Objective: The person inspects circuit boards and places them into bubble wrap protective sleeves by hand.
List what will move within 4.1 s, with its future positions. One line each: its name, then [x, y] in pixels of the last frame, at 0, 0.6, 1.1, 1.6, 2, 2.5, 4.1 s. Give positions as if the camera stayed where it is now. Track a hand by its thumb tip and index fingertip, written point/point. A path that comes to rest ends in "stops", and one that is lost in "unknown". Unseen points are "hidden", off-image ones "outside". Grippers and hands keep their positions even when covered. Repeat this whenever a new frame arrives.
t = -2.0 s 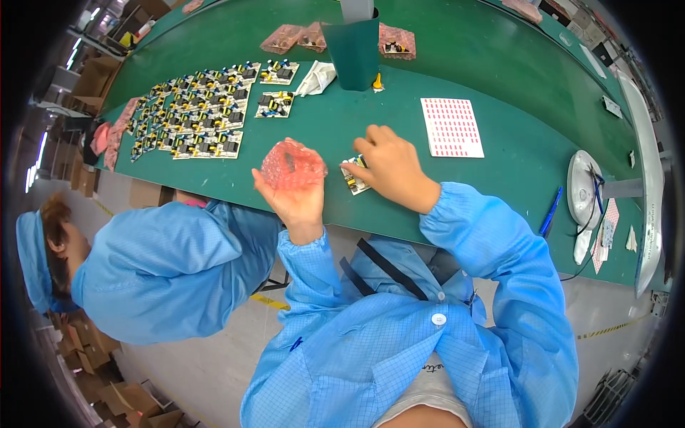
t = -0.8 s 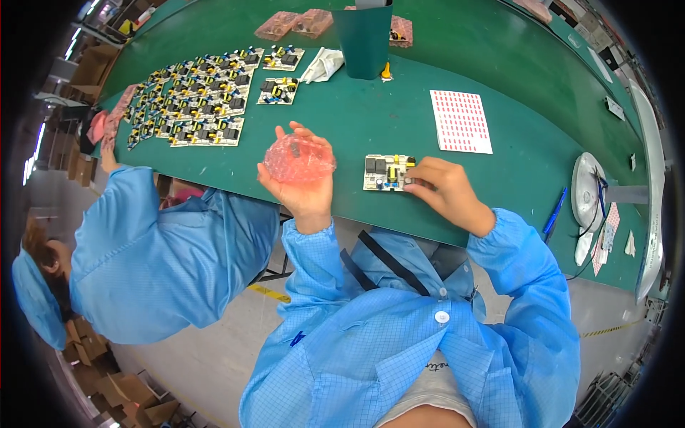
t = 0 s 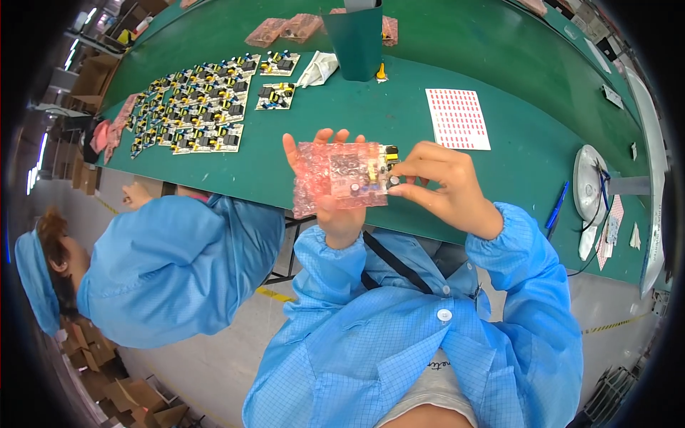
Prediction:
pink bubble wrap sleeve: [338, 175] [403, 109] [410, 31] [398, 20] stops
small circuit board with yellow and black parts: [364, 171] [410, 109] [409, 34] [398, 23] stops
left hand: [326, 201]/[286, 134] [440, 174]/[405, 128] [438, 163]/[429, 127] [477, 154]/[469, 164] [473, 178]/[475, 171] [463, 183]/[459, 165] outside
right hand: [397, 196]/[396, 175] [425, 118]/[422, 105] [409, 45]/[406, 46] [503, 104]/[463, 95] [517, 139]/[485, 131] [515, 136]/[480, 132] [483, 174]/[451, 165]

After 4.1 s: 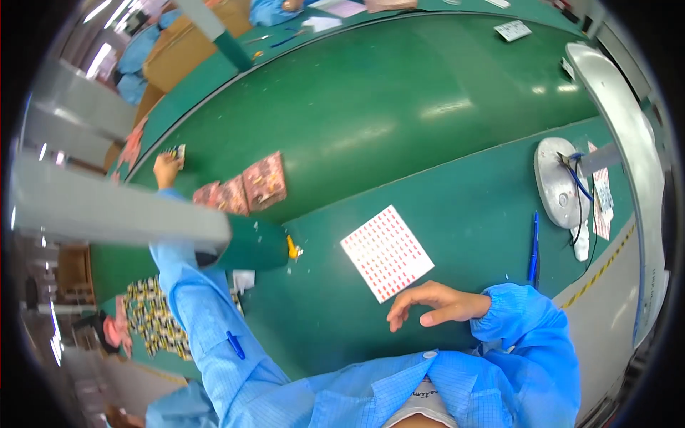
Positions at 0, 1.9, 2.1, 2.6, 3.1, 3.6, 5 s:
small circuit board with yellow and black parts: [180, 155] [423, 315] [423, 312] [415, 313] [447, 356] [464, 348] [464, 303]
small circuit board with yellow and black parts: hidden [355, 365] [352, 360] [361, 353] [400, 371] [411, 388] [415, 390]
small circuit board with yellow and black parts: hidden [308, 361] [310, 358] [316, 353] [364, 351] [384, 373] [388, 375]
left hand: [183, 151]/[175, 147] [394, 313]/[350, 281] [393, 315]/[344, 280] [391, 312]/[341, 273] [419, 345]/[395, 294] [400, 327]/[367, 290] [408, 331]/[381, 295]
right hand: [418, 325]/[389, 320] [431, 333]/[405, 305] [429, 329]/[412, 299] [428, 330]/[426, 308] [445, 374]/[452, 341] [458, 363]/[472, 336] [437, 362]/[408, 344]

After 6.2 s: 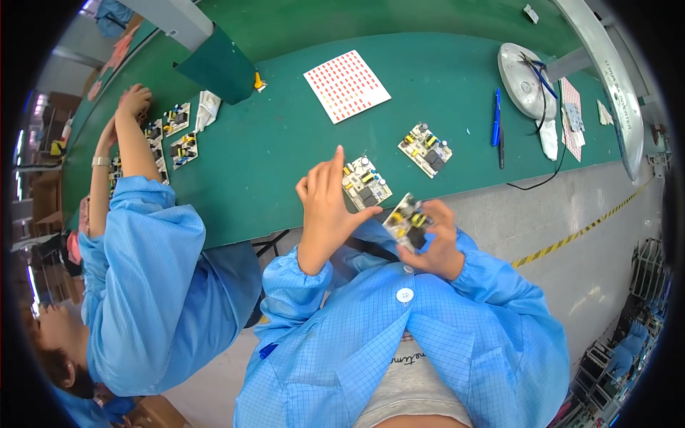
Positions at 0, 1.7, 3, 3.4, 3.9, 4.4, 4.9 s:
small circuit board with yellow and black parts: [426, 149] [426, 149] [202, 240] [170, 233] [170, 225] [167, 233] [167, 233]
small circuit board with yellow and black parts: [409, 221] [289, 195] [156, 236] [152, 241] stops
small circuit board with yellow and black parts: [364, 182] [139, 243] stops
circuit board with white underside: [531, 13] [531, 13] [531, 13] [531, 13] [531, 13] [531, 13] outside
left hand: [374, 208]/[338, 150] [132, 238]/[134, 264] [154, 238]/[139, 255] [187, 233]/[174, 239] [185, 226]/[166, 236] [321, 135]/[322, 109] [340, 155]/[351, 135]
right hand: [397, 244]/[425, 222] [324, 212]/[305, 181] [225, 241]/[194, 224] [187, 234]/[172, 215] [312, 203]/[300, 195] [417, 25]/[414, 26] [499, 6]/[516, 18]

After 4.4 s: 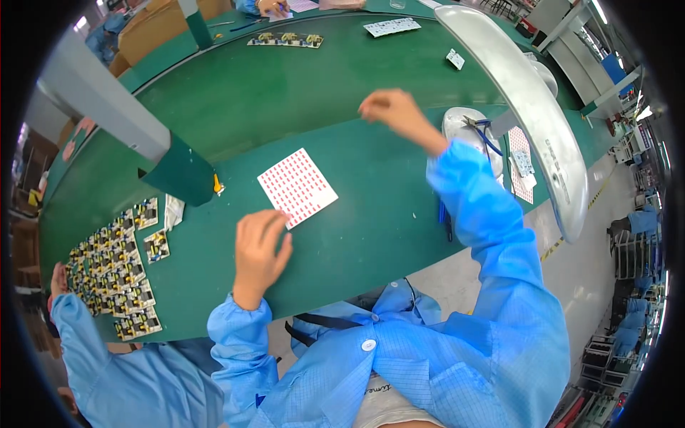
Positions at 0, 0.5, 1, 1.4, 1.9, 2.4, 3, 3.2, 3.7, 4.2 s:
circuit board with white underside: [455, 59] [457, 60] [439, 54] [408, 61] [483, 131] [341, 219] [347, 243] stops
left hand: [282, 237]/[280, 215] [301, 252]/[308, 234] [300, 248]/[307, 233] [292, 241]/[298, 232] [293, 238]/[299, 229] [337, 259]/[307, 196] [341, 278]/[311, 224] [341, 280]/[309, 228] [341, 280]/[307, 227] [339, 283]/[302, 230]
right hand: [366, 110]/[363, 110] [447, 60]/[464, 69] [436, 68]/[445, 57] [424, 85]/[431, 58] [495, 165]/[511, 130] [378, 231]/[366, 189] [379, 259]/[362, 216] [379, 264]/[360, 217] [380, 261]/[360, 217] [380, 266]/[368, 218]

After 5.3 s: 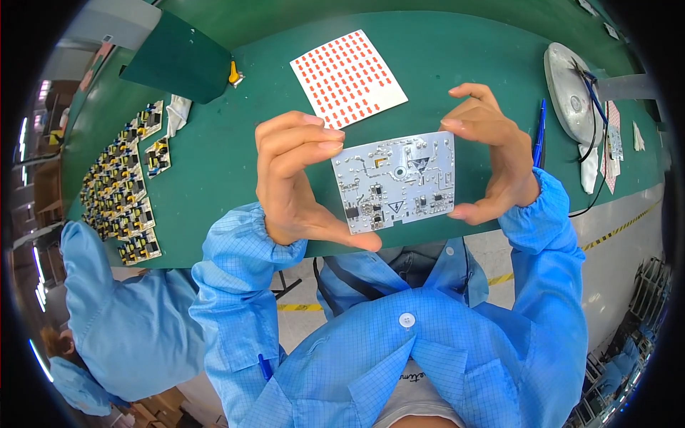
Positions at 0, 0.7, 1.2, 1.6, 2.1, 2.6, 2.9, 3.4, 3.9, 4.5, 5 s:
circuit board with white underside: [396, 181] [402, 181] [403, 180] [400, 178] [398, 165] [396, 161] [354, 198] [347, 198] [378, 195] [383, 226] [268, 154]
blue pen: [539, 134] [539, 134] [539, 134] [539, 134] [539, 134] [539, 134] [546, 119] [556, 95] [573, 145] [461, 232] [536, 182]
left hand: [384, 244]/[334, 144] [387, 235]/[343, 143] [383, 233]/[338, 141] [384, 234]/[335, 141] [388, 222]/[335, 136] [384, 186]/[394, 121] [316, 234]/[388, 138] [294, 219]/[391, 136] [347, 216]/[411, 142] [364, 243]/[403, 155] [240, 143]/[279, 134]
right hand: [449, 209]/[440, 125] [454, 215]/[450, 129] [451, 219]/[456, 136] [451, 211]/[451, 129] [436, 213]/[440, 109] [405, 181]/[403, 129] [512, 100]/[528, 75] [563, 83]/[558, 77] [533, 120]/[507, 112] [396, 220]/[413, 221] [523, 165]/[532, 153]

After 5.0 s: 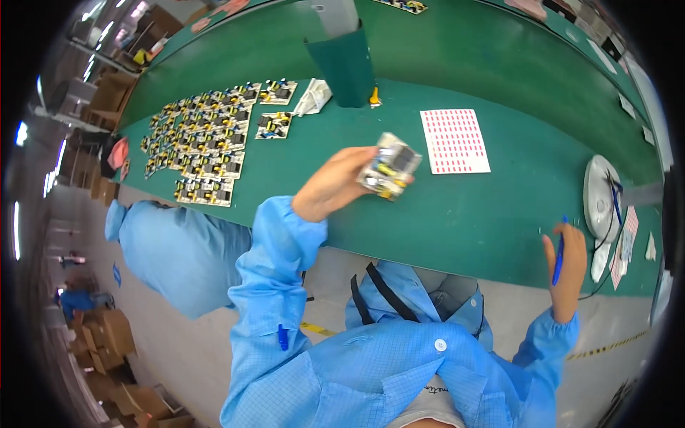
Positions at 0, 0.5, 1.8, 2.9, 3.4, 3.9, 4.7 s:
circuit board with white underside: [390, 166] [264, 166] hidden hidden hidden hidden hidden
blue pen: [560, 251] [568, 260] [554, 284] [551, 300] [552, 295] [552, 284] [563, 279]
long strip of three circuit boards: [401, 4] [401, 4] [401, 4] outside [459, 11] [532, 58] [547, 194]
left hand: [376, 147]/[401, 156] [285, 167]/[237, 159] [412, 26]/[402, 19] [388, 13]/[379, 0] [458, 38]/[450, 10] [525, 75]/[506, 44] [443, 201]/[473, 149]
right hand: [553, 240]/[562, 233] [572, 257]/[572, 248] [560, 268]/[561, 266] [559, 282]/[560, 278] [560, 278]/[561, 274] [559, 268]/[561, 265] [552, 259]/[559, 245]

